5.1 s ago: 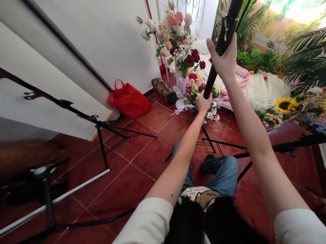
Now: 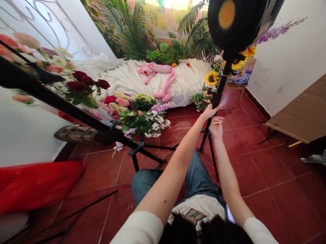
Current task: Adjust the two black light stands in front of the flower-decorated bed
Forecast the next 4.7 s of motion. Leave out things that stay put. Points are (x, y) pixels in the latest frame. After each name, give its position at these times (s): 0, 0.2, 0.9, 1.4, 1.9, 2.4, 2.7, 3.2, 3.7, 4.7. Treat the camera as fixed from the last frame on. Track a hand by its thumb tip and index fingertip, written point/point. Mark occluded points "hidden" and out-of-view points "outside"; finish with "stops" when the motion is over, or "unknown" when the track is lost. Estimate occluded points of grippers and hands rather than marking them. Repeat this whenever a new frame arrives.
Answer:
right hand: (219, 120)/(223, 119) (219, 118)/(220, 121) (206, 104)/(214, 98) (208, 91)/(213, 89) (214, 78)/(219, 74) (217, 115)/(219, 121) (217, 114)/(216, 121) (218, 116)/(216, 120) (221, 112)/(215, 122) (215, 119)/(213, 120)

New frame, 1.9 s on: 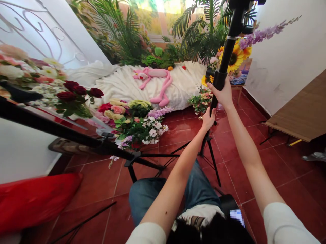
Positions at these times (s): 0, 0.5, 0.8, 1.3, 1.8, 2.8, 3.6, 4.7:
black light stand with dome reflector lamp: (76, 138) (76, 138) (76, 138) (76, 138) (76, 138) (76, 138) (76, 138) (24, 134)
black light stand with LED studio light: (214, 100) (215, 102) (215, 101) (214, 101) (214, 103) (214, 104) (214, 106) (190, 131)
left hand: (215, 108)/(215, 113) (215, 107)/(215, 112) (215, 108)/(214, 112) (215, 109)/(214, 113) (216, 109)/(215, 113) (219, 112)/(214, 112) (212, 119)/(211, 115) (71, 127)/(90, 133)
right hand: (209, 83)/(215, 79) (215, 121)/(218, 126) (215, 119)/(214, 126) (216, 121)/(215, 126) (219, 117)/(214, 128) (214, 124)/(212, 125) (211, 122)/(215, 127) (211, 123)/(210, 133)

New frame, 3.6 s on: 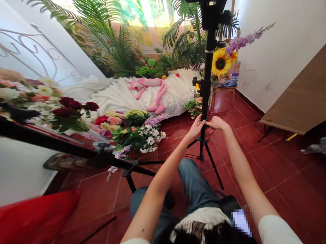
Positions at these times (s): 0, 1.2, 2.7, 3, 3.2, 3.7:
black light stand with dome reflector lamp: (79, 152) (41, 143) (55, 135) stops
black light stand with LED studio light: (205, 108) (191, 130) stops
left hand: (205, 120)/(204, 117) (67, 140)/(85, 144) (74, 139)/(89, 144) stops
right hand: (204, 124)/(208, 128) (205, 125)/(204, 135) (99, 143)/(104, 148) (100, 141)/(107, 145) (104, 143)/(106, 145) (104, 135)/(105, 141)

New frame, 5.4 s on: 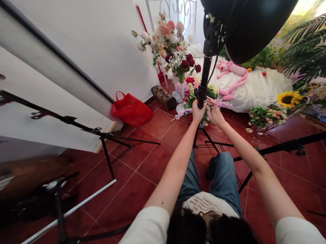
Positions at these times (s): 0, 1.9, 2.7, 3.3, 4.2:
left hand: (206, 103)/(202, 104) (206, 103)/(201, 103) (206, 104)/(201, 103) (206, 104)/(202, 103) (271, 124)/(267, 124)
right hand: (206, 109)/(205, 100) (201, 98)/(203, 100) (208, 101)/(206, 103) (217, 119)/(218, 118) (296, 160)/(295, 159)

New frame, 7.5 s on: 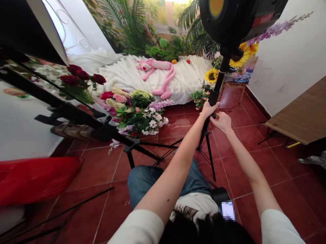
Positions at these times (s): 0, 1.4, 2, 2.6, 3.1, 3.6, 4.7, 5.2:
black light stand with dome reflector lamp: (87, 120) (87, 120) (87, 120) (88, 115) (89, 113) (91, 111) (88, 112) (86, 111)
black light stand with LED studio light: (213, 98) (213, 100) (205, 117) stops
right hand: (211, 117)/(215, 121) (216, 111)/(215, 122) (215, 111)/(216, 122) (217, 113)/(215, 122) (136, 120)/(131, 123) (108, 111)/(111, 118) (100, 109)/(101, 117) (94, 128)/(96, 125)

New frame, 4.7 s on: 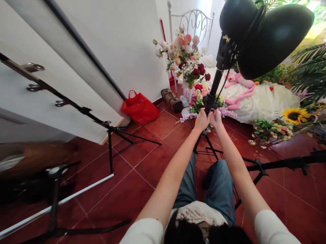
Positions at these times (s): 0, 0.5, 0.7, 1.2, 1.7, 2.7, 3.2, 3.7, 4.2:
right hand: (215, 103)/(211, 108) (207, 114)/(207, 111) (205, 110)/(207, 111) (212, 90)/(209, 89) (212, 111)/(209, 104) (209, 107)/(212, 107) (216, 107)/(210, 109) unknown

